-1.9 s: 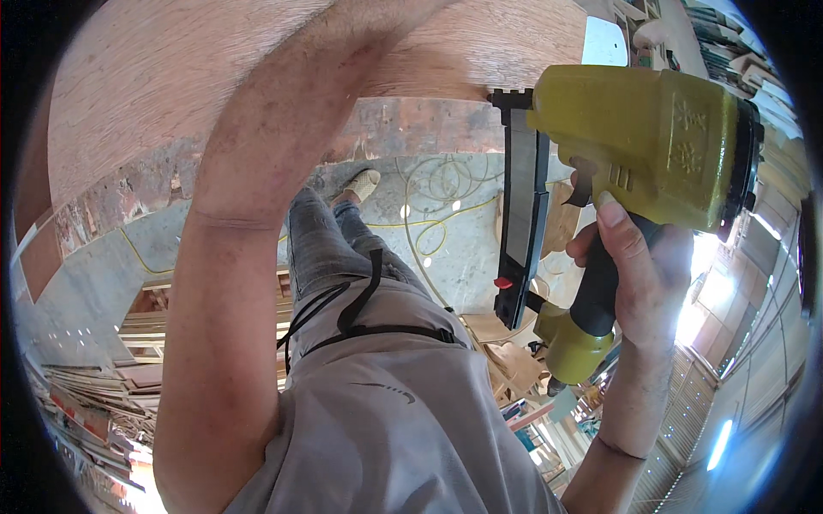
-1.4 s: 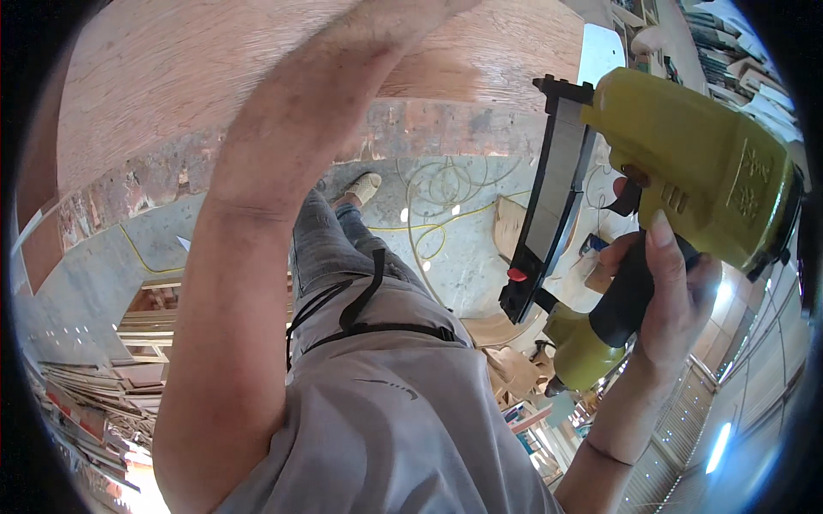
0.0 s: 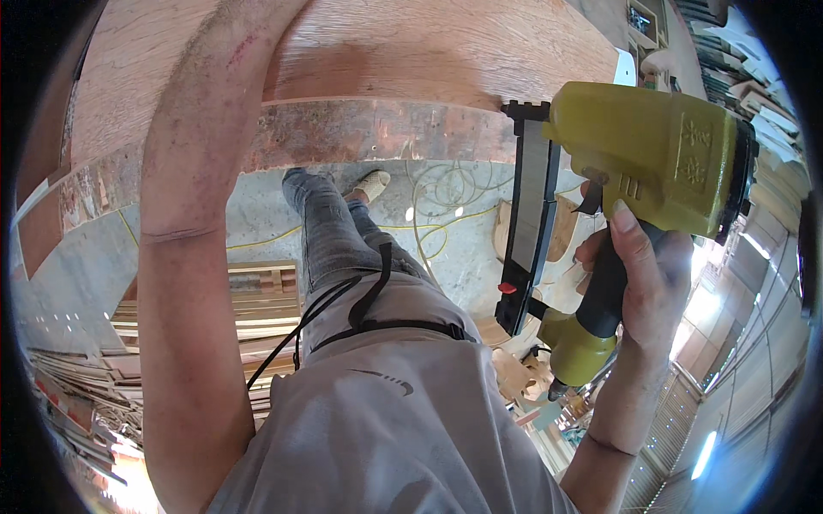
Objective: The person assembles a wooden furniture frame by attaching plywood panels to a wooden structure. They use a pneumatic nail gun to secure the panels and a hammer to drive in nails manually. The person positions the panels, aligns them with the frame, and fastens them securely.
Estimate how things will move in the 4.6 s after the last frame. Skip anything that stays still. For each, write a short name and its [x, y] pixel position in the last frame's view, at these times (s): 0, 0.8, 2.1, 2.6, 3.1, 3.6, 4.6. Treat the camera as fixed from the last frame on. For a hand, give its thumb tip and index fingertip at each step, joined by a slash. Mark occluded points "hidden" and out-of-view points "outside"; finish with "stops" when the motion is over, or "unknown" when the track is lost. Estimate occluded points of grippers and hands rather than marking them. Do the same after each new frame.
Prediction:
yellow-green pneumatic nail gun: [620, 193] [619, 190] [584, 263] [457, 324] [381, 275] [347, 235] [320, 182]
curved plywood panel assembly: [373, 45] [363, 44] [351, 30] [319, 13] [244, 34] [235, 32] [229, 31]
right hand: [622, 205]/[616, 195] [621, 218]/[625, 196] [580, 294]/[590, 262] [438, 343]/[456, 319] [348, 310]/[394, 274] [310, 271]/[357, 239] [282, 233]/[339, 214]

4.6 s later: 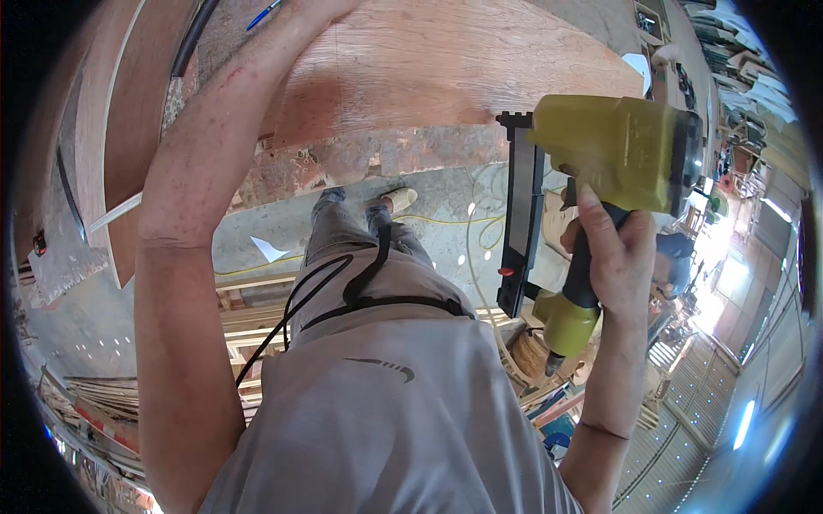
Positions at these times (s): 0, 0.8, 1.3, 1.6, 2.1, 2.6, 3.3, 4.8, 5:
yellow-green pneumatic nail gun: [589, 177] [552, 183] [546, 179] [574, 185] [507, 186] [494, 187] [518, 189] [416, 188] [404, 184]
curved plywood panel assembly: [444, 64] [419, 57] [419, 58] [427, 62] [397, 56] [393, 59] [388, 60] stops
right hand: [585, 195]/[585, 190] [548, 206]/[552, 186] [540, 200]/[544, 183] [567, 207]/[576, 188] [493, 226]/[509, 187] [486, 221]/[501, 187] [502, 237]/[525, 194] [407, 240]/[432, 199] [394, 225]/[426, 184]

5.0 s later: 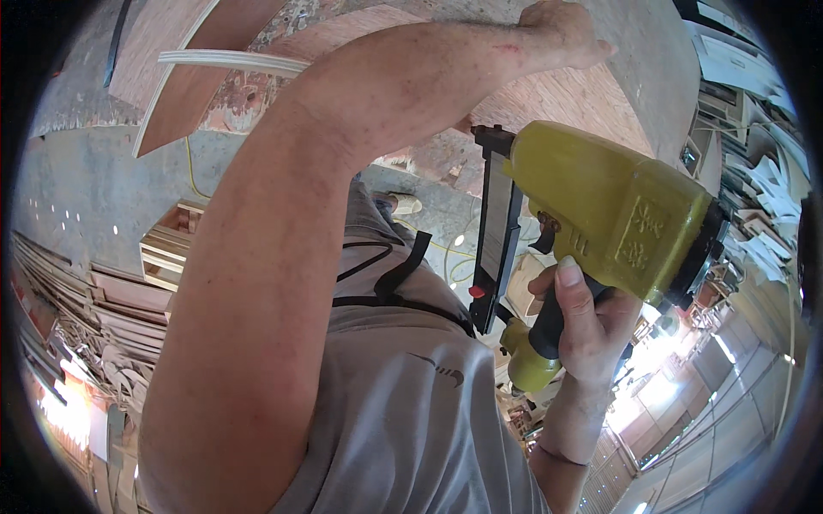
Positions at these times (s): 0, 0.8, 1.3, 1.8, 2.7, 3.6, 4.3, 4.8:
yellow-green pneumatic nail gun: [575, 231] [608, 295] [491, 328] [433, 314] [597, 320] [646, 296] [645, 296] [643, 303]
curved plywood panel assembly: [521, 98] [519, 102] [586, 141] [584, 151] [614, 188] stops
left hand: [609, 48]/[572, 32] [598, 50]/[556, 27] [479, 73]/[455, 90] [565, 47]/[558, 13] [650, 189]/[643, 162] [651, 195]/[648, 167] stops
right hand: [571, 258]/[576, 236] [596, 321]/[612, 298] [483, 331]/[483, 331] [446, 316]/[444, 316] [613, 325]/[611, 322] [658, 303]/[655, 296] [654, 304]/[653, 297] [651, 308]/[650, 304]

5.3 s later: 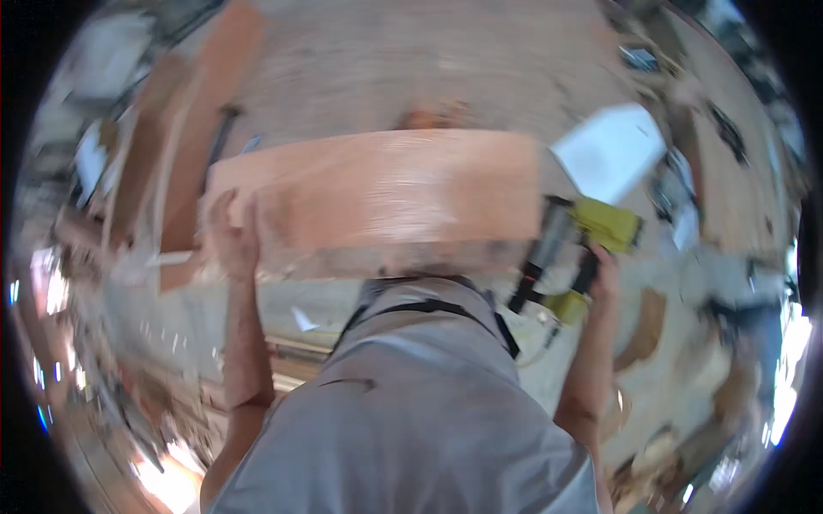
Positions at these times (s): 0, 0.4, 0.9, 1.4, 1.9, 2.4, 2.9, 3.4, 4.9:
yellow-green pneumatic nail gun: [585, 247] [579, 211] [531, 272] [531, 272] [531, 272] [531, 272] [531, 272] [531, 272] hidden
curved plywood panel assembly: [386, 190] [352, 196] [305, 223] [295, 243] [333, 237] [304, 189] [373, 181] [369, 195] [168, 317]
left hand: [263, 198]/[247, 187] [198, 251]/[193, 252] [212, 276]/[219, 270] [227, 307]/[239, 293] [209, 313]/[227, 300] [177, 303]/[196, 284] [234, 194]/[242, 203] [218, 198]/[232, 211] [280, 380]/[300, 362]
right hand: [595, 243]/[593, 240] [592, 186]/[588, 187] [628, 204]/[606, 187] [675, 224]/[660, 211] [622, 302]/[614, 272] [628, 193]/[625, 193] [652, 56]/[623, 64] [502, 276]/[486, 271] unknown

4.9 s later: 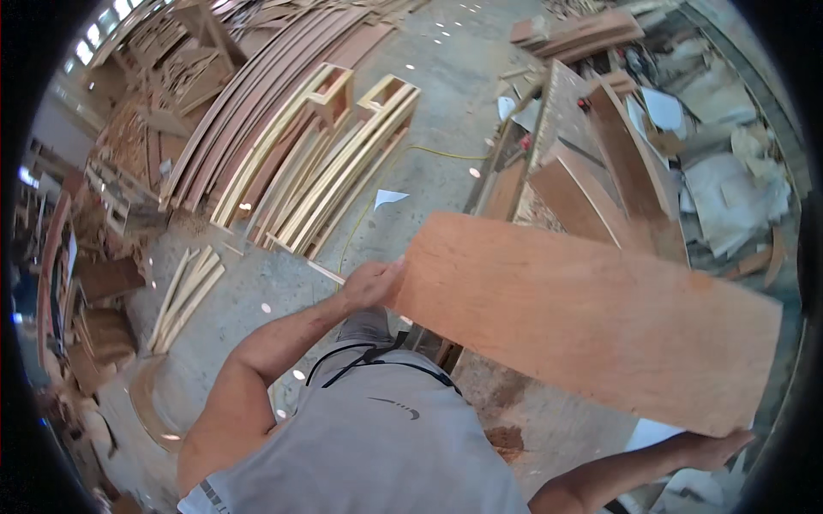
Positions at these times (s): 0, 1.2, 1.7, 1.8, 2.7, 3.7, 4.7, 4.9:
curved plywood panel assembly: [592, 321] outside [172, 27] [182, 26] [310, 122] [294, 127] [304, 105] [303, 101]
left hand: [404, 262]/[400, 278] outside unknown
right hand: [746, 434]/[747, 423] [403, 92]/[387, 106] [335, 94]/[329, 121] [322, 73]/[311, 102] [382, 19]/[394, 28] [360, 29]/[369, 30] [339, 44]/[353, 47] [337, 46]/[353, 46]

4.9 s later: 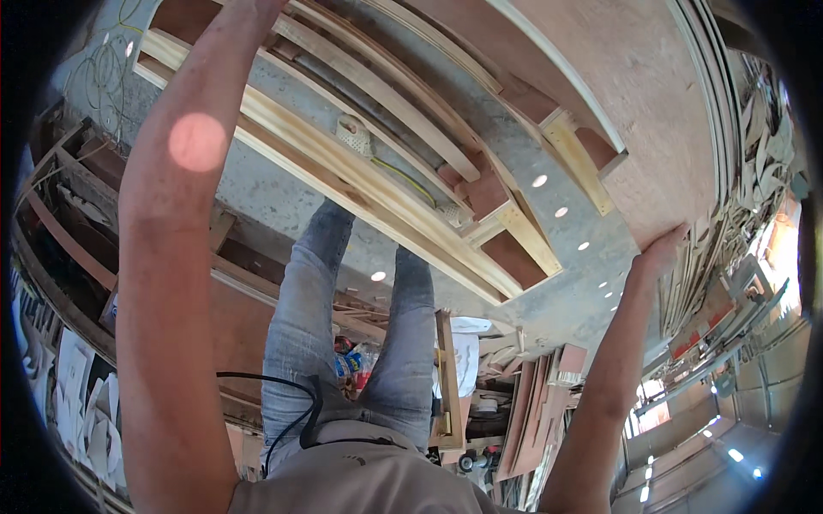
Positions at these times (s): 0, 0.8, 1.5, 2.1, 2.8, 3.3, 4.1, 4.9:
curved plywood panel assembly: [592, 71] [706, 174] outside outside outside outside outside [518, 10]
right hand: [685, 223]/[663, 237] [734, 211]/[725, 220] [662, 230]/[650, 224] [673, 235]/[657, 233] [667, 210]/[667, 218] [662, 194]/[644, 208] [657, 226]/[644, 227] [636, 216]/[619, 221]

